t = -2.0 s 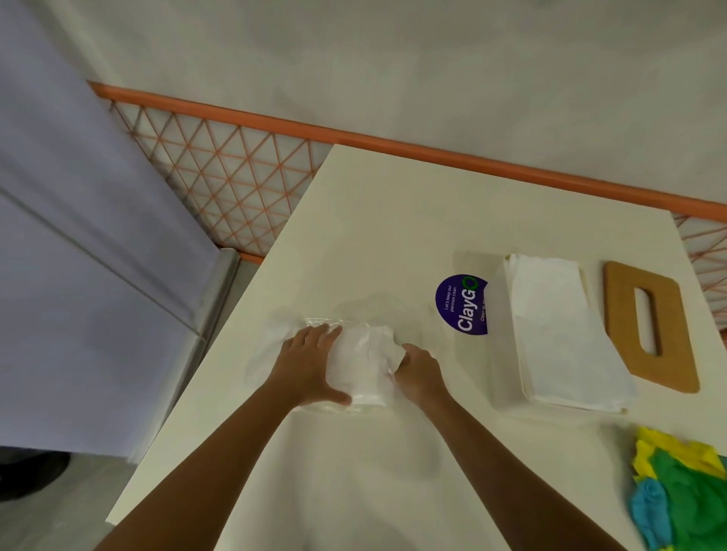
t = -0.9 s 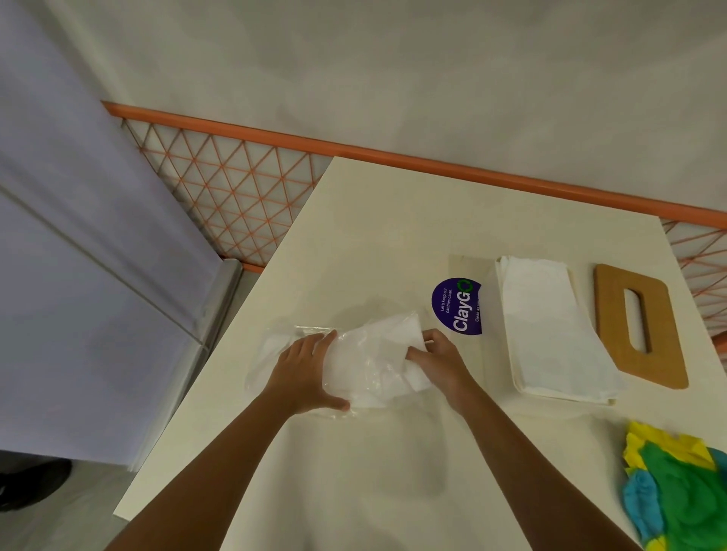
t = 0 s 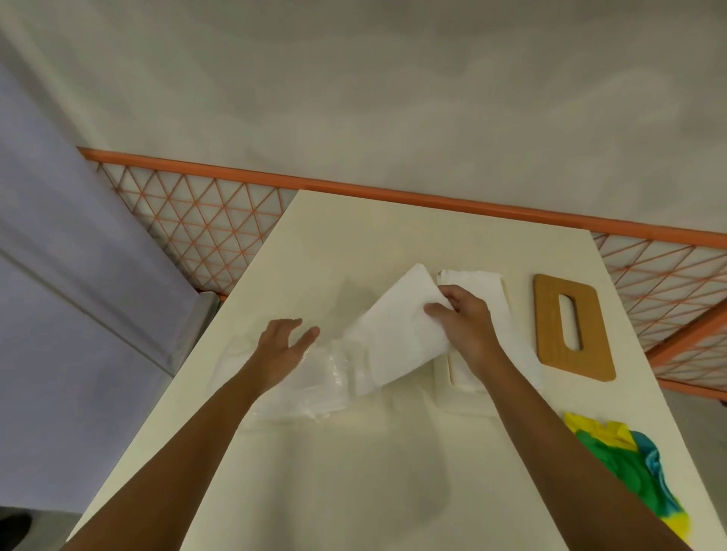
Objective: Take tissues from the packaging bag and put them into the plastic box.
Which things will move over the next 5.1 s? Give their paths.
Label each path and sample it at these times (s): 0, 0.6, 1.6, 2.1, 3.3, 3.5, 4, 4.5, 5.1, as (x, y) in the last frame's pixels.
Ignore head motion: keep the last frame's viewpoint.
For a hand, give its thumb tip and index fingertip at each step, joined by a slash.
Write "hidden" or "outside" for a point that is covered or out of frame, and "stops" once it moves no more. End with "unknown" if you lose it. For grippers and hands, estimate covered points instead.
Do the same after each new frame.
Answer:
white tissue stack: (395, 329) (488, 249) (506, 321) (489, 327) (481, 329) stops
white tissue stack: (290, 389) (290, 389) (290, 389) (290, 389) (290, 389) (290, 389) (290, 389) (284, 377) (310, 364)
clear plastic packaging bag: (295, 381) (299, 364) (299, 364) (299, 364) (299, 364) (299, 364) (291, 374) (289, 376) (283, 382)
left hand: (321, 325)/(303, 319) (443, 282)/(446, 321) (474, 300)/(467, 288) (454, 308)/(442, 281) (372, 321)/(367, 294) (332, 343)/(318, 310) (306, 416)/(292, 344) (306, 415)/(293, 344) (297, 419)/(285, 345)
right hand: (428, 303)/(425, 289) (532, 234)/(537, 224) (524, 304)/(523, 304) (505, 319)/(512, 302) (410, 327)/(403, 316) (379, 341)/(371, 335) (337, 368)/(349, 370) (327, 380)/(335, 391) (353, 352)/(355, 343)

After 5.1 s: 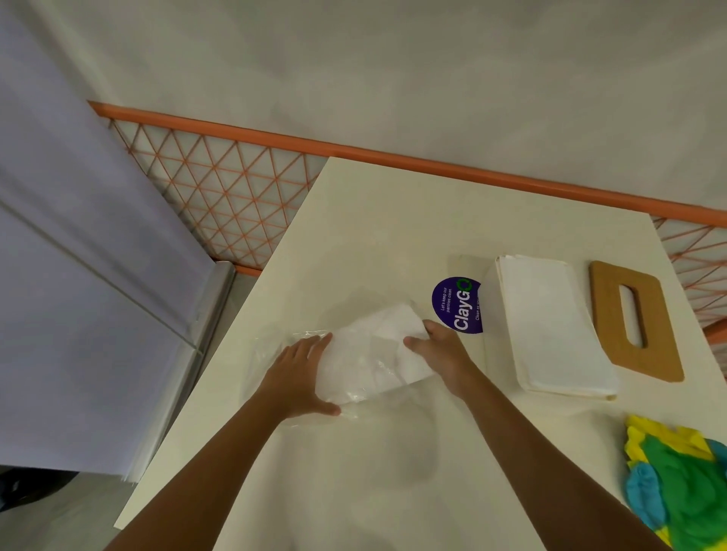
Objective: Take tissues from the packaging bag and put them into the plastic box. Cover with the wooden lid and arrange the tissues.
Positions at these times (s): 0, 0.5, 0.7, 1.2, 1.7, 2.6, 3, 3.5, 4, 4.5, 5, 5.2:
white tissue stack: (366, 356) (471, 317) (526, 292) (593, 275) (611, 279) (574, 322) (564, 325) (574, 329) (577, 314) stops
slotted wooden lid: (634, 318) (634, 318) (634, 318) (634, 318) (634, 318) (634, 318) (634, 318) (634, 318) (634, 318) (644, 317) (647, 292) (600, 311)
clear plastic packaging bag: (329, 369) (334, 369) (324, 352) stops
left hand: (345, 409)/(329, 330) (374, 368)/(338, 318) (396, 311)/(382, 306) (542, 272)/(534, 268) (545, 284)/(546, 276) (524, 304)/(512, 256) (538, 336)/(524, 282) (559, 327)/(549, 273) (658, 302)/(619, 282) (620, 313)/(626, 325) (623, 295)/(604, 280) (576, 316)/(561, 296)
right hand: (405, 342)/(404, 331) (508, 303)/(502, 291) (571, 277)/(567, 261) (600, 311)/(607, 289) (646, 293)/(604, 284) (578, 328)/(586, 288) (560, 329)/(551, 300) (586, 303)/(577, 287) (679, 333)/(686, 324) (658, 334)/(673, 335) (675, 310)/(685, 307) (628, 331)/(636, 325)

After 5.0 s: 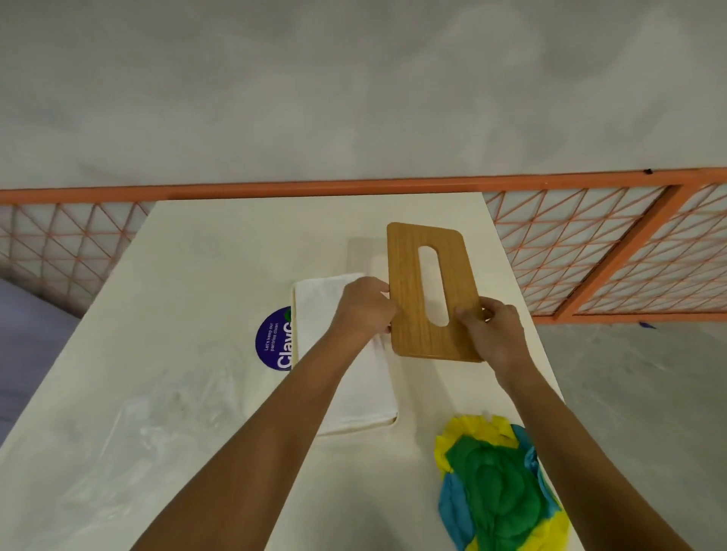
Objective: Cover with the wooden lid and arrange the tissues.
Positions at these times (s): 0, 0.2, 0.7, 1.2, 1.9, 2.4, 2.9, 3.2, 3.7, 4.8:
white tissue stack: (346, 364) (346, 364) (346, 364) (346, 364) (346, 364) (336, 345) (328, 348) (306, 358) (285, 342) (293, 245)
slotted wooden lid: (434, 290) (389, 322) (337, 342) (340, 348) (346, 346) (349, 353) (343, 351) (324, 357) (310, 334) (316, 262)
white plastic box: (344, 366) (344, 366) (344, 366) (344, 366) (356, 431) (351, 372) (344, 370) (314, 382) (302, 384) (312, 296)
left hand: (397, 304)/(390, 288) (349, 340)/(344, 318) (292, 375)/(289, 356) (297, 381)/(289, 362) (298, 306)/(295, 305) (300, 286)/(301, 284) (292, 284)/(298, 276) (260, 302)/(264, 301) (233, 365)/(226, 343) (249, 242)/(249, 244)
right hand: (457, 303)/(477, 294) (413, 338)/(433, 325) (366, 353)/(386, 329) (372, 361)/(388, 338) (374, 294)/(374, 302) (370, 274)/(367, 276) (352, 345)/(377, 325) (352, 401)/(377, 411) (367, 346)/(385, 326) (357, 218)/(370, 230)

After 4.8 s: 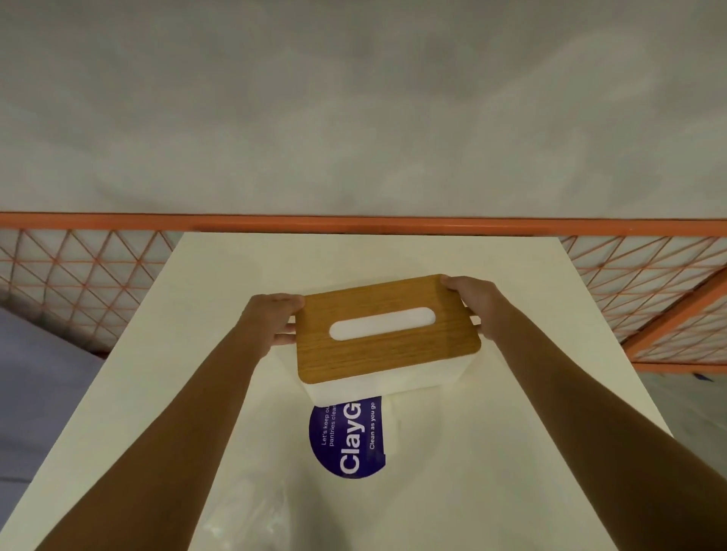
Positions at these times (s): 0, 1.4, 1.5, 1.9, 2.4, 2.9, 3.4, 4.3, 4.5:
white tissue stack: (382, 324) (432, 346) (432, 346) (432, 346) (432, 346) (432, 346) (438, 343) (419, 339) (417, 341)
slotted wooden lid: (384, 326) (392, 338) stops
white plastic box: (389, 379) (390, 400) stops
left hand: (304, 301)/(301, 300) (397, 334)/(398, 328) (397, 333)/(399, 330) (402, 334)/(402, 333) (409, 340)/(426, 331) (421, 331)/(418, 333) (395, 341)/(409, 342) (340, 348)/(354, 349) unknown
right hand: (439, 275)/(448, 287) (463, 308)/(465, 296) stops

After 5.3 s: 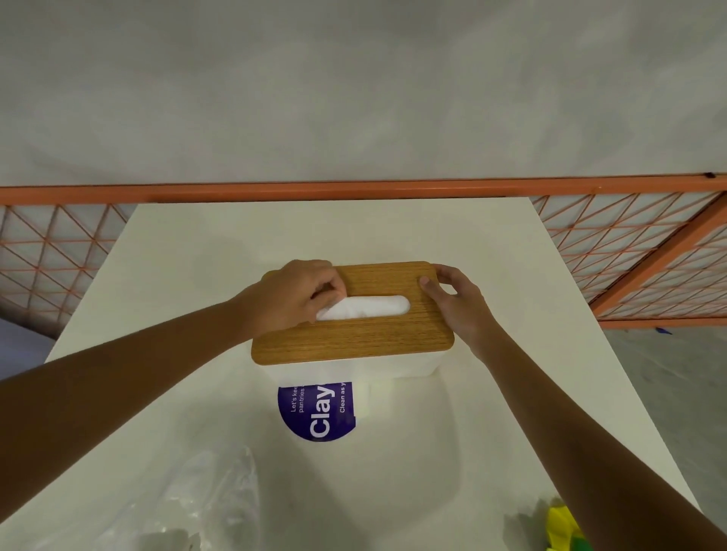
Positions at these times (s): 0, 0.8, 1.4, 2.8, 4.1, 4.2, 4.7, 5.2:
white tissue stack: (361, 307) (361, 305) (355, 301) (330, 290) (337, 284) (344, 285) (346, 284) (344, 270)
slotted wooden lid: (354, 310) (353, 305) (353, 305) (350, 297) (350, 293) (353, 292) (361, 290) (358, 284)
left hand: (339, 291)/(344, 297) (339, 290)/(339, 289) (340, 288)/(338, 281) (350, 292)/(332, 276) (321, 255)/(314, 254) (337, 265)/(313, 249) (317, 276)/(313, 264) (313, 254)/(307, 260)
right hand: (422, 272)/(426, 263) (422, 271)/(425, 262) (405, 283)/(404, 266) (354, 279)/(368, 279) (378, 280)/(393, 278) (384, 282)/(392, 281) (398, 266)/(409, 280) (405, 268)/(412, 276)

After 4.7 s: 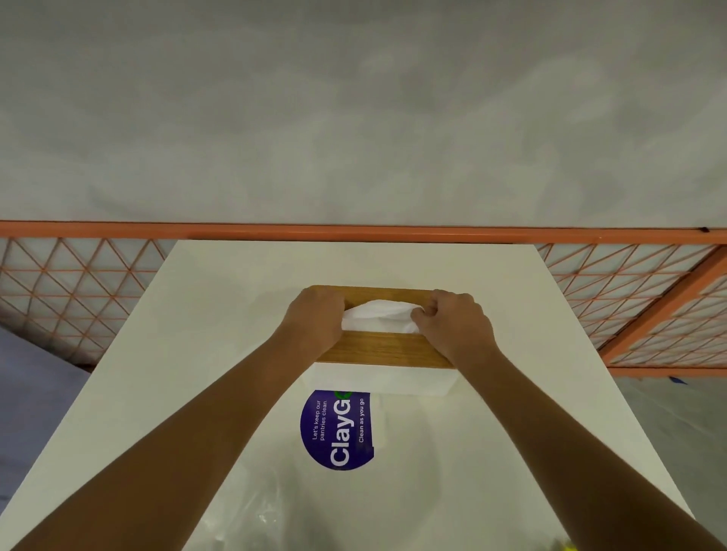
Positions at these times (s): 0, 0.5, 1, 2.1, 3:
white plastic box: (381, 378) (381, 378) (381, 378) (393, 374) (396, 399)
left hand: (343, 310)/(339, 299) (341, 291)/(334, 296) (333, 290)/(335, 278) (344, 285)/(343, 285) (335, 353)/(320, 328)
right hand: (417, 304)/(427, 317) (423, 306)/(429, 313) (417, 302)/(425, 304) (429, 309)/(435, 290) (470, 333)/(475, 315)

